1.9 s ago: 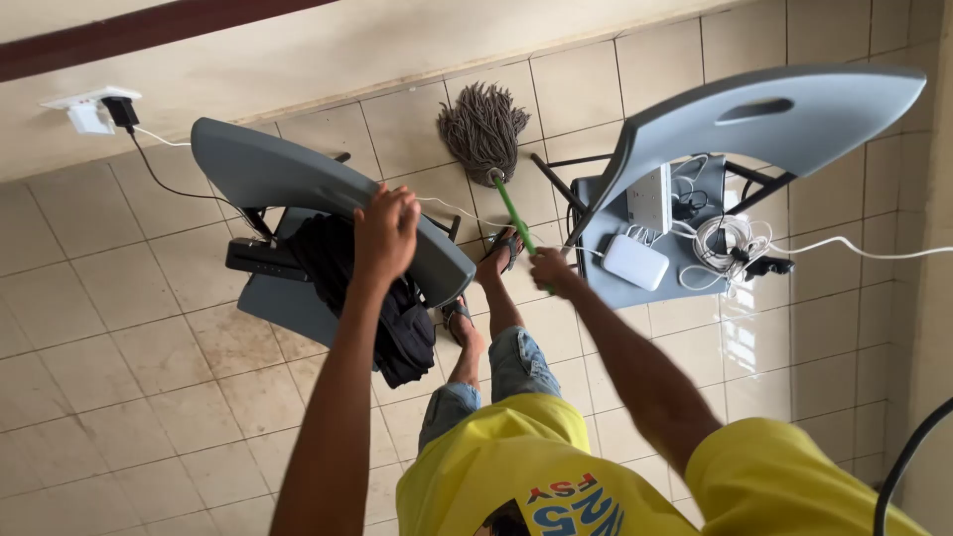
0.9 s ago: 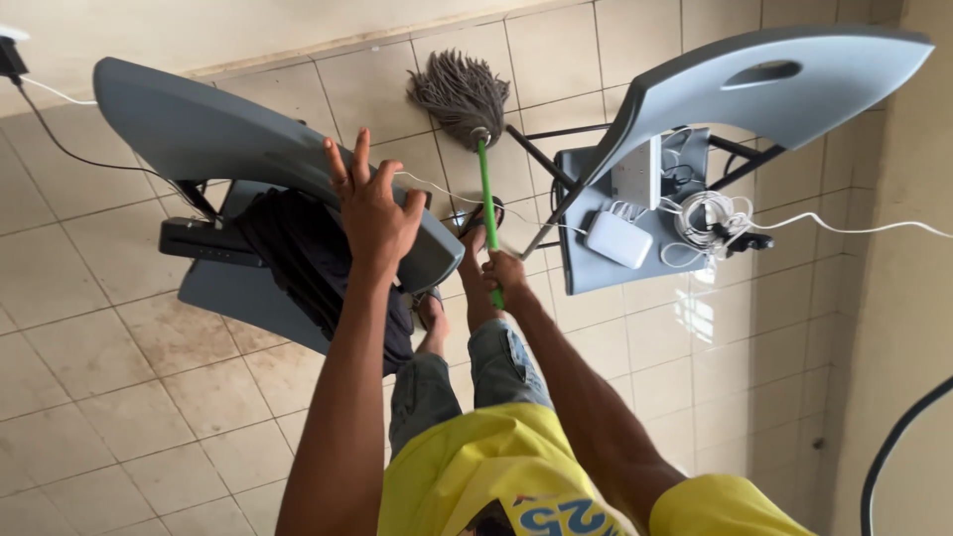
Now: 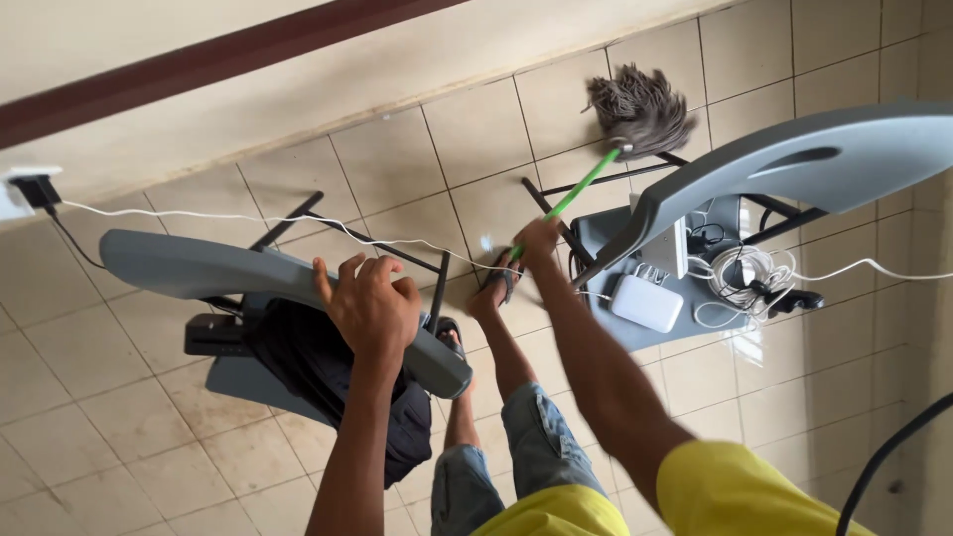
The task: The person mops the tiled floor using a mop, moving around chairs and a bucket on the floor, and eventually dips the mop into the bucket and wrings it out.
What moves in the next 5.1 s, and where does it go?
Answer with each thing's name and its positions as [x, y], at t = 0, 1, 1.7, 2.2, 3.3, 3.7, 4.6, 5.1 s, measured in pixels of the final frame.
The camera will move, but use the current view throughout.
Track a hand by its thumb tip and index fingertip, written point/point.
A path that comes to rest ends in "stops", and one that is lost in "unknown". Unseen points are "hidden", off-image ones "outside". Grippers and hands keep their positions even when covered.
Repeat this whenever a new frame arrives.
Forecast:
string mop with green handle: [614, 155] [615, 108] [449, 196] [363, 197] [505, 116] [418, 158] [447, 282] [554, 483]
gray folding chair with black backpack: [283, 305] [283, 322] [290, 300] [292, 316] [313, 325] [282, 315] [318, 288] [312, 321]
left hand: [393, 277]/[397, 273] [401, 280]/[403, 273] [399, 273]/[399, 269] [398, 276]/[402, 272] [404, 276]/[405, 269] [401, 274]/[406, 268] [409, 289]/[415, 265] [498, 487]/[521, 474]
right hand: [542, 211]/[534, 215] [558, 152]/[555, 157] [511, 297]/[508, 270] [427, 245]/[420, 236] [469, 221]/[474, 217] [448, 259]/[452, 251] [508, 320]/[496, 319] outside

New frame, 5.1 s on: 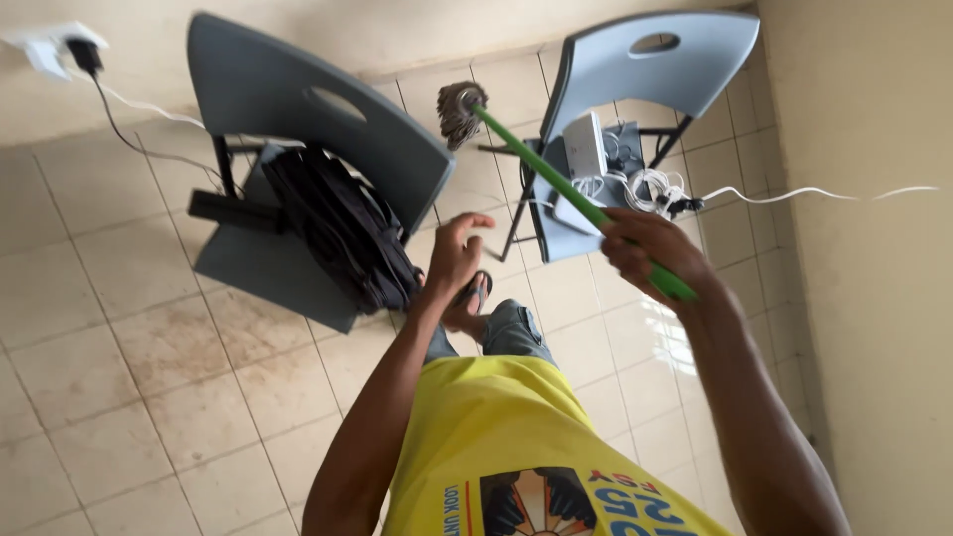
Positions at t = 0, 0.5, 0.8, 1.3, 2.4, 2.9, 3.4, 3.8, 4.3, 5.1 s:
string mop with green handle: [518, 146] [606, 294] [634, 396] [637, 434] [539, 380] [547, 299] [564, 313] [553, 333] [546, 273] [545, 287]
left hand: [474, 240]/[491, 224] [515, 329]/[530, 327] [546, 370]/[553, 376] [562, 451]/[563, 448] [463, 512]/[460, 503] [466, 535]/[454, 526] [484, 518]/[476, 513] [555, 460]/[552, 453] [538, 442]/[535, 437] [537, 436]/[535, 434]
right hand: [619, 219]/[604, 216] [795, 472]/[744, 423] [756, 505]/[721, 472] [680, 489]/[681, 494] [574, 495]/[577, 469] [557, 401]/[563, 380] [569, 425]/[571, 402] [582, 471]/[584, 451] [540, 316]/[549, 297] [582, 416]/[586, 396]

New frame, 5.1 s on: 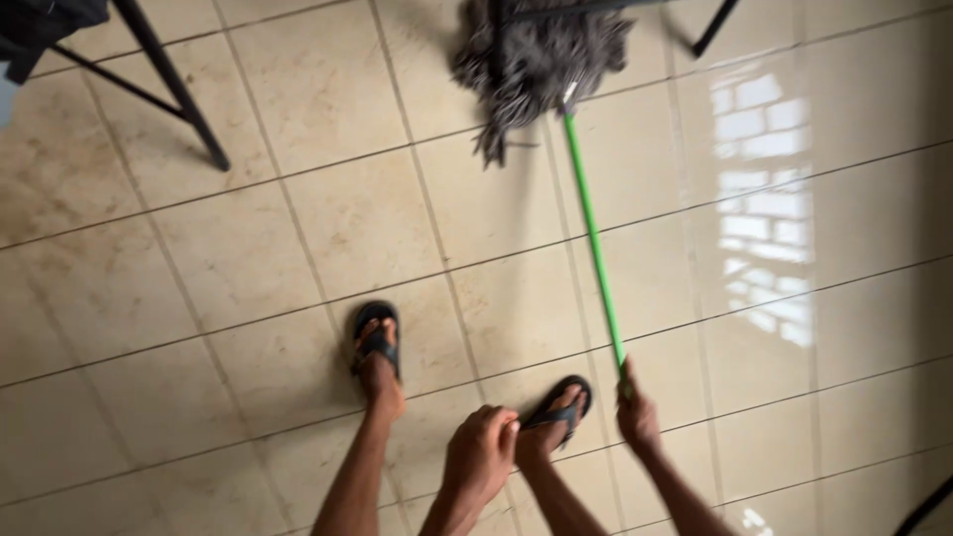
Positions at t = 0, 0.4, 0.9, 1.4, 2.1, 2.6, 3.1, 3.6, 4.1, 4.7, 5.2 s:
string mop with green handle: [575, 149] [591, 119] [641, 112] [571, 281] [355, 38] [411, 131] [623, 265] [703, 248] [653, 509] [609, 453] [451, 339]
left hand: [513, 424]/[511, 419] [509, 425]/[506, 421] [522, 431]/[522, 427] [424, 445]/[426, 438] [335, 501]/[343, 494] [340, 524]/[348, 508] [309, 535]/[319, 513] outside outside outside outside
right hand: [622, 388]/[633, 355] [592, 160]/[606, 129] [633, 277]/[652, 249] [690, 526]/[693, 473] [347, 222]/[363, 195] [526, 366]/[531, 315] [726, 517]/[728, 476] [675, 420]/[694, 395] outside outside [457, 479]/[468, 454]

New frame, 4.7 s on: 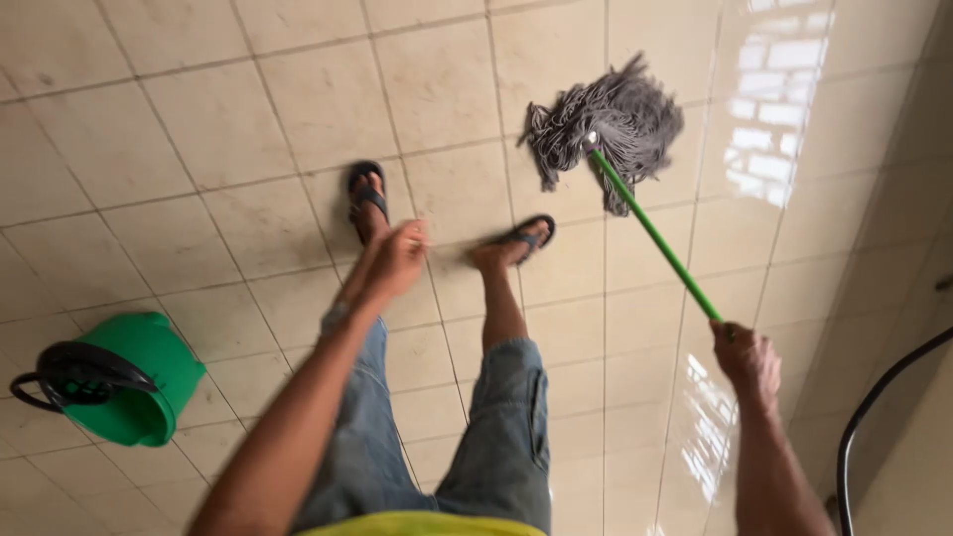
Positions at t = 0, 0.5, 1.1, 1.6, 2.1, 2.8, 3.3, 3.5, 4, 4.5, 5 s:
string mop with green handle: [615, 179] [511, 8] [518, 28] [656, 164] [547, 118] [401, 23] [570, 294] [584, 357] [566, 244] [394, 15] [405, 70]
left hand: [427, 243]/[428, 225] [397, 225]/[398, 218] [528, 143]/[529, 150] [605, 281]/[603, 287] [527, 216]/[527, 227] [407, 146]/[407, 143] [520, 381]/[514, 357] [527, 398]/[522, 392] [494, 297]/[495, 295] [394, 118]/[400, 129] [388, 187]/[393, 186]
right hand: [714, 323]/[723, 330] [501, 142]/[508, 136] [527, 160]/[524, 168] [609, 294]/[603, 305] [516, 240]/[498, 264] [405, 179]/[401, 204] [505, 412]/[500, 429] [520, 416]/[512, 426] [485, 320]/[461, 330] [383, 171]/[373, 191] [376, 230]/[368, 247]

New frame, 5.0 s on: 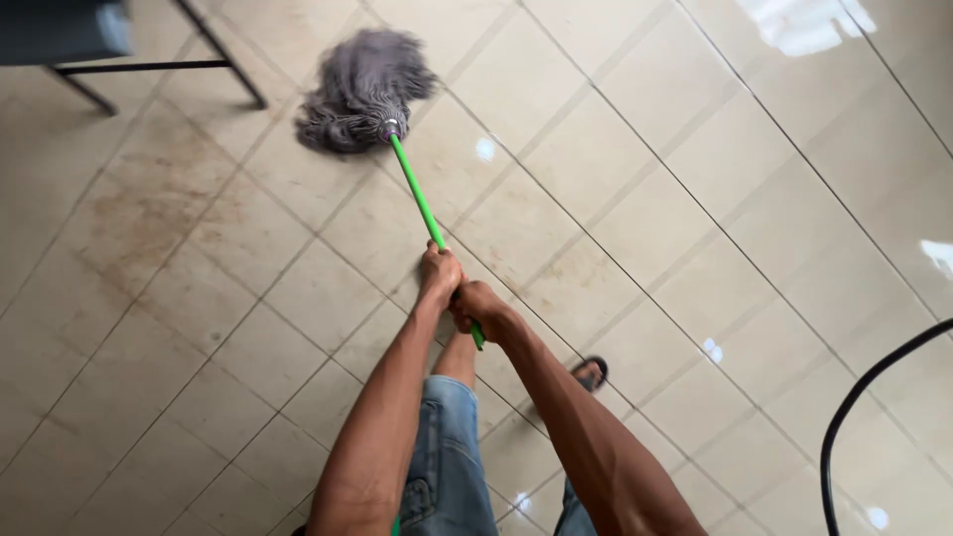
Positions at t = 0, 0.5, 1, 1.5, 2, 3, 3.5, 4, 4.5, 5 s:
string mop with green handle: [401, 153] [629, 302] [682, 361] [462, 241] [371, 219] [650, 463] [515, 299] [342, 205] [543, 319] [605, 402]
left hand: [444, 248]/[449, 246] [662, 411]/[637, 388] [662, 429]/[663, 433] [484, 319]/[490, 319] [402, 278]/[406, 273] [612, 512]/[603, 520] [518, 382]/[523, 385] [393, 271]/[403, 273] [574, 427]/[555, 404] [617, 497]/[622, 497]
right hand: [455, 286]/[455, 302] [680, 453]/[686, 478] [663, 459]/[648, 476] [477, 365]/[469, 368] [399, 327]/[400, 337] outside [513, 418]/[500, 442] [395, 304]/[396, 323] [573, 475]/[571, 502] outside

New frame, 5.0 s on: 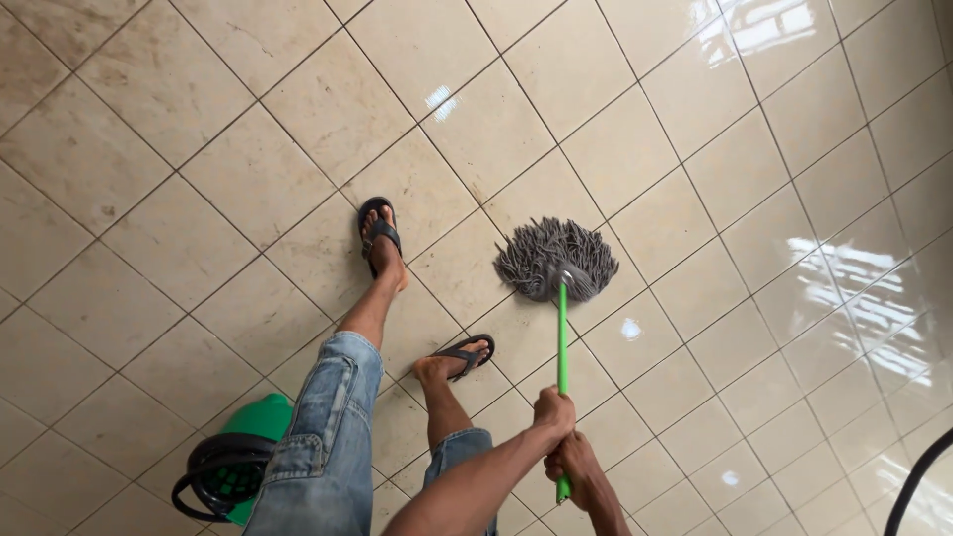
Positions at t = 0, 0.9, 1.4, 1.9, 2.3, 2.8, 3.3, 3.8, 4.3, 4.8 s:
string mop with green handle: [563, 305] [511, 4] [474, 61] outside outside [496, 131] outside outside [403, 13] outside
left hand: [564, 394]/[567, 397] [367, 288]/[366, 284] [403, 324]/[392, 312] [426, 323]/[418, 322] [414, 299]/[409, 298] [362, 240]/[352, 236] [301, 165]/[289, 173] [277, 135]/[268, 150] [289, 130]/[280, 145] [270, 143]/[261, 153]
right hand: [560, 432]/[561, 447] [536, 167]/[544, 192] [513, 205]/[509, 229] [463, 9]/[470, 7] [536, 124]/[555, 127] [622, 258]/[637, 264] [482, 75]/[487, 67] outside [515, 167]/[512, 132] outside

